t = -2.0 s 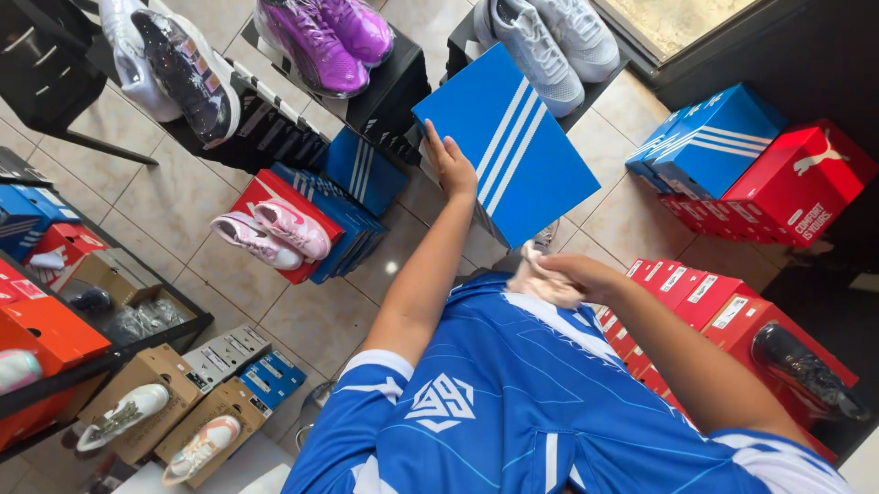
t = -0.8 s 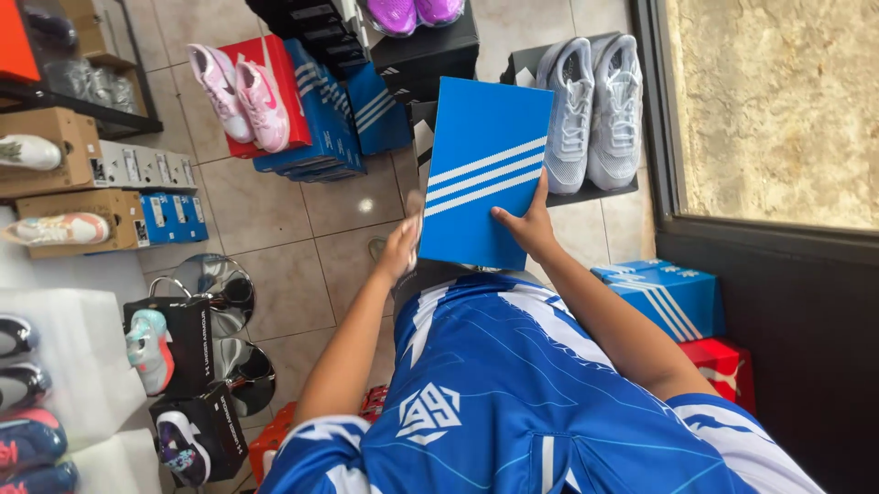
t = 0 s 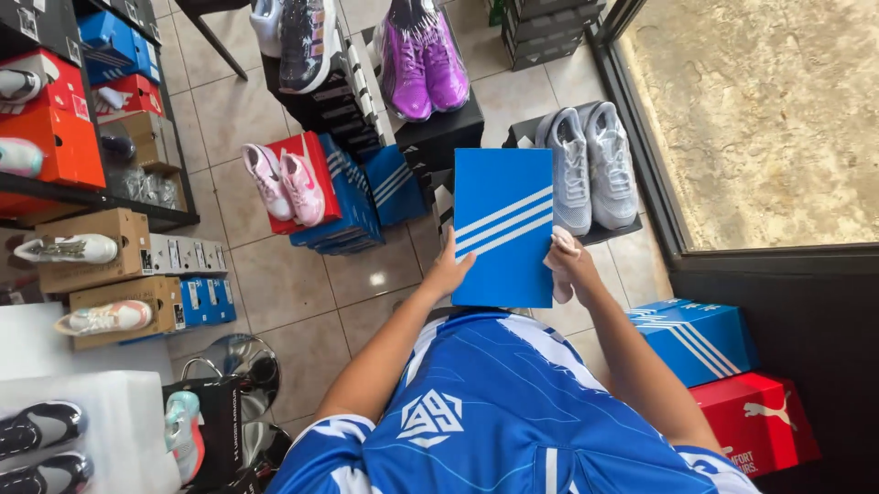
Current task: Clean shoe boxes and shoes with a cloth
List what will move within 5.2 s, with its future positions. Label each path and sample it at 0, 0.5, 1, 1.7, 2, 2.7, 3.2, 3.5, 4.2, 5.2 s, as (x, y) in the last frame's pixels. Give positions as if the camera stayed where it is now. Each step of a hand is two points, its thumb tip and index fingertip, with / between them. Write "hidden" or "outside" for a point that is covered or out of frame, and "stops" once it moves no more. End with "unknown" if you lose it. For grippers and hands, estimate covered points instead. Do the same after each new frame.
blue Adidas shoe box: (503, 226) (453, 208) (421, 199) (420, 201) (425, 198) (469, 206) (535, 219) (628, 296) (647, 364) (648, 397)
pale pink cloth: (562, 263) (408, 217) (378, 227) (412, 143) (382, 238) (501, 325) (516, 361) (570, 414) (603, 404) (628, 402)
left hand: (476, 247)/(452, 227) (366, 198)/(369, 169) (340, 200)/(334, 172) (336, 195)/(332, 167) (342, 191)/(335, 164) (452, 209)/(429, 186) (499, 223)/(498, 176) (626, 297)/(634, 243) (651, 363)/(656, 337) (659, 356)/(657, 348)
right hand: (557, 243)/(561, 241) (418, 263)/(403, 227) (380, 253)/(363, 228) (411, 175)/(408, 157) (406, 270)/(376, 252) (490, 276)/(511, 265) (517, 332)/(536, 312) (597, 392)/(612, 378) (627, 404)/(615, 410) (652, 417)/(642, 402)

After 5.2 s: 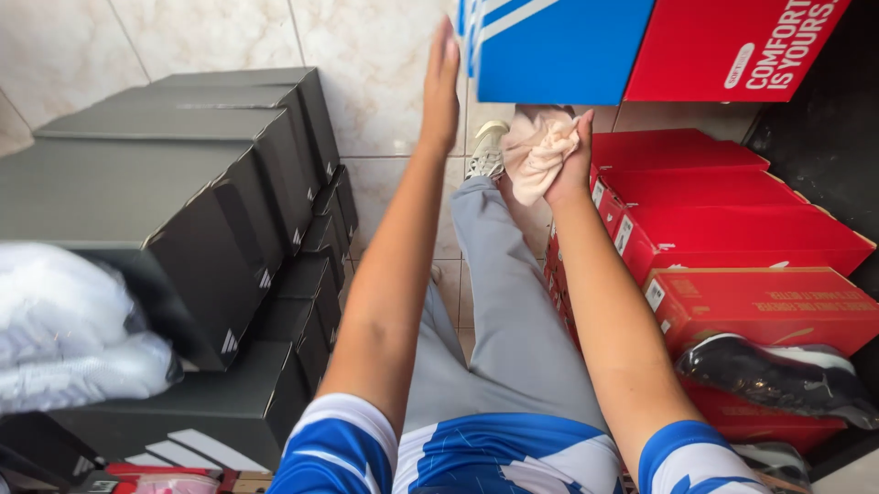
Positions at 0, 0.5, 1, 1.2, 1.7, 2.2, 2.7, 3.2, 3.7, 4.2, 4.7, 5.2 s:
blue Adidas shoe box: (66, 446) (66, 446) (66, 446) (66, 446) (66, 446) (169, 414) (189, 433) (261, 490) outside outside outside outside
pale pink cloth: (538, 151) outside outside outside (253, 389) (234, 362) (289, 373) (391, 402) (342, 489) outside outside outside
left hand: (457, 54)/(448, 23) outside outside outside (230, 478)/(227, 468) (224, 479)/(218, 472) (238, 478)/(239, 467) (315, 394)/(304, 397) outside outside outside outside
right hand: (589, 116)/(554, 110) outside outside outside (229, 385)/(233, 371) (215, 347)/(216, 351) (258, 368)/(274, 349) (354, 383)/(383, 372) (291, 473)/(318, 447) outside outside outside

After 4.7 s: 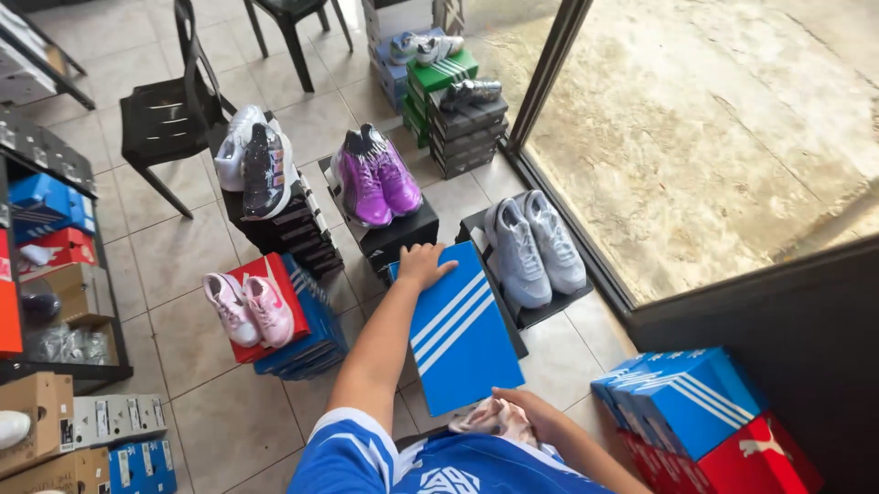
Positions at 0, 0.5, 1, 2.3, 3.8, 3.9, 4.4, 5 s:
blue Adidas shoe box: (457, 329) (432, 320) (432, 310) (428, 301) (434, 292) (431, 291) (429, 289) (436, 284)
pale pink cloth: (494, 420) (434, 310) (422, 273) (421, 309) (404, 232) (416, 229) (441, 308) (441, 322)
left hand: (453, 263)/(440, 245) (396, 304)/(380, 301) (399, 301)/(384, 292) (418, 294)/(406, 270) (417, 226)/(410, 230) (430, 221)/(425, 223) (436, 319)/(432, 295) (409, 281)/(386, 263)
right hand: (499, 387)/(494, 402) (419, 356)/(410, 325) (401, 303)/(396, 278) (450, 311)/(470, 269) (455, 291)/(464, 262) (453, 292)/(461, 263) (458, 287)/(469, 258) (453, 339)/(443, 327)

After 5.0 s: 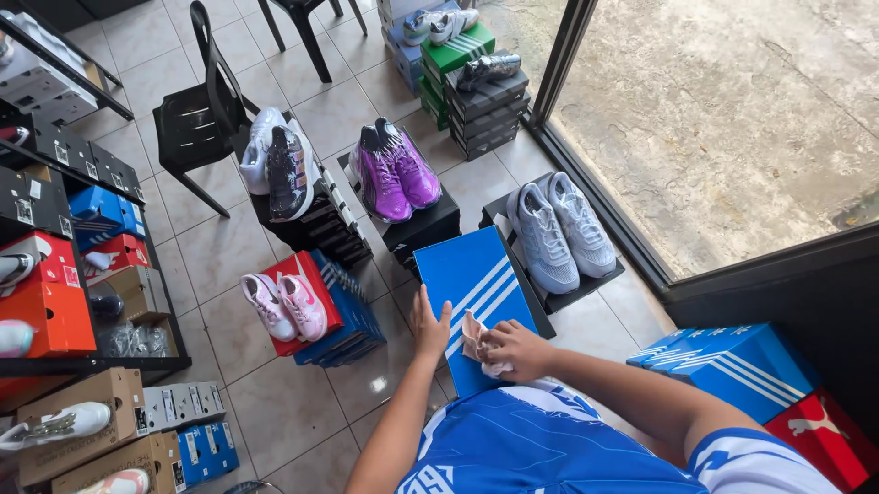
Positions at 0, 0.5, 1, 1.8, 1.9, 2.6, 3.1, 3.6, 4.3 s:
blue Adidas shoe box: (479, 309) (482, 320) (485, 320) (453, 310) (448, 306) (449, 313) (450, 308) (463, 317) (516, 313)
pale pink cloth: (483, 346) (503, 309) (543, 305) (402, 335) (406, 339) (399, 284) (560, 329) (551, 414) (525, 461)
left hand: (450, 302)/(426, 281) (446, 317)/(426, 297) (446, 311)/(427, 291) (381, 310)/(383, 294) (376, 311)/(378, 293) (376, 315)/(378, 297) (389, 311)/(396, 292) (443, 321)/(419, 317) (480, 314)/(475, 299)
right hand: (496, 363)/(485, 351) (507, 343)/(495, 323) (544, 297)/(538, 295) (410, 358)/(394, 326) (420, 366)/(400, 339) (412, 322)/(398, 286) (566, 324)/(555, 319) (527, 382)/(531, 365) (525, 432)/(540, 407)

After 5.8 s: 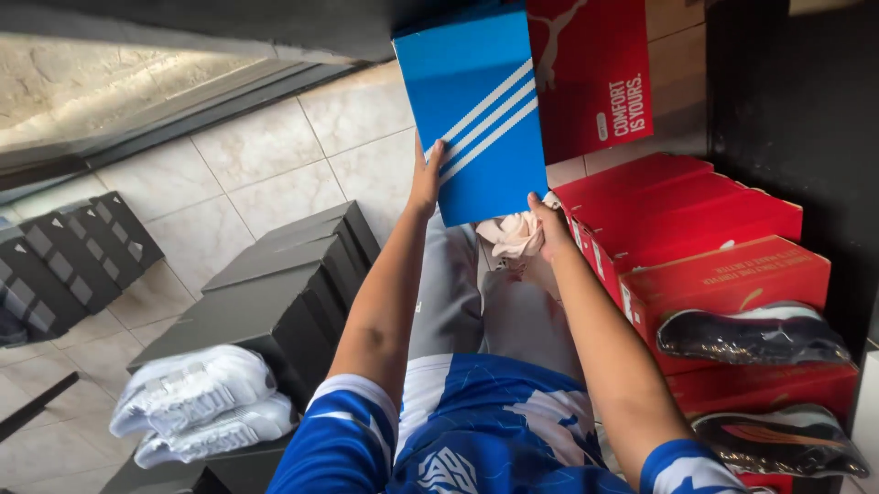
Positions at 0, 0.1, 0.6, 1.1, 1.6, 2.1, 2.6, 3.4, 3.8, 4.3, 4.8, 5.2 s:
blue Adidas shoe box: (474, 117) (474, 113) outside stops
pale pink cloth: (515, 237) (517, 226) (526, 232) (664, 367) (559, 435) outside outside outside outside outside outside outside
dark plastic-wrapped Puma shoe: (753, 336) (753, 336) (753, 336) (753, 336) (610, 340) outside outside outside outside outside outside outside
left hand: (441, 132)/(416, 121) (441, 128)/(418, 120) (441, 157)/(409, 133) (661, 284)/(677, 220) (559, 356)/(552, 308) outside/(331, 464) outside outside outside outside outside outside
right hand: (529, 190)/(530, 194) (533, 182)/(532, 187) (527, 213)/(543, 196) (694, 366)/(707, 358) (552, 455)/(557, 434) outside outside outside outside outside outside outside

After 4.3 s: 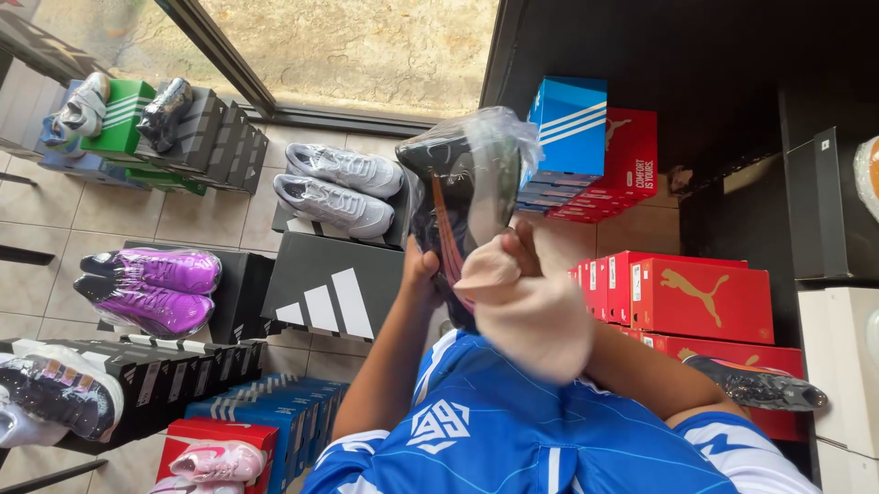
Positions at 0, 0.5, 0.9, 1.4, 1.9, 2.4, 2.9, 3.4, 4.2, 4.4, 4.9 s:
pale pink cloth: (529, 309) (432, 333) (441, 330) (511, 298) (531, 312) (616, 262) (672, 259) (661, 283) (743, 189) (728, 185) (687, 207)
dark plastic-wrapped Puma shoe: (467, 206) (441, 198) (433, 209) (438, 185) (514, 199) (559, 207) (613, 218) (718, 143) (782, 102) (762, 105) (728, 122)
left hand: (435, 255)/(459, 223) (399, 209)/(461, 188) (421, 207)/(455, 190) (406, 215)/(437, 187) (483, 233)/(479, 184) (553, 260)/(507, 180) (580, 268)/(570, 195) (677, 190)/(630, 143) (733, 146)/(700, 132) (718, 141)/(695, 131) (693, 154)/(676, 143)
right hand: (505, 272)/(498, 262) (449, 319)/(439, 313) (458, 332)/(461, 327) (508, 296)/(525, 300) (531, 254)/(501, 256) (625, 286)/(588, 209) (644, 256)/(642, 213) (679, 261)/(668, 233) (752, 156)/(749, 168) (741, 154)/(737, 162) (696, 191)/(700, 194)

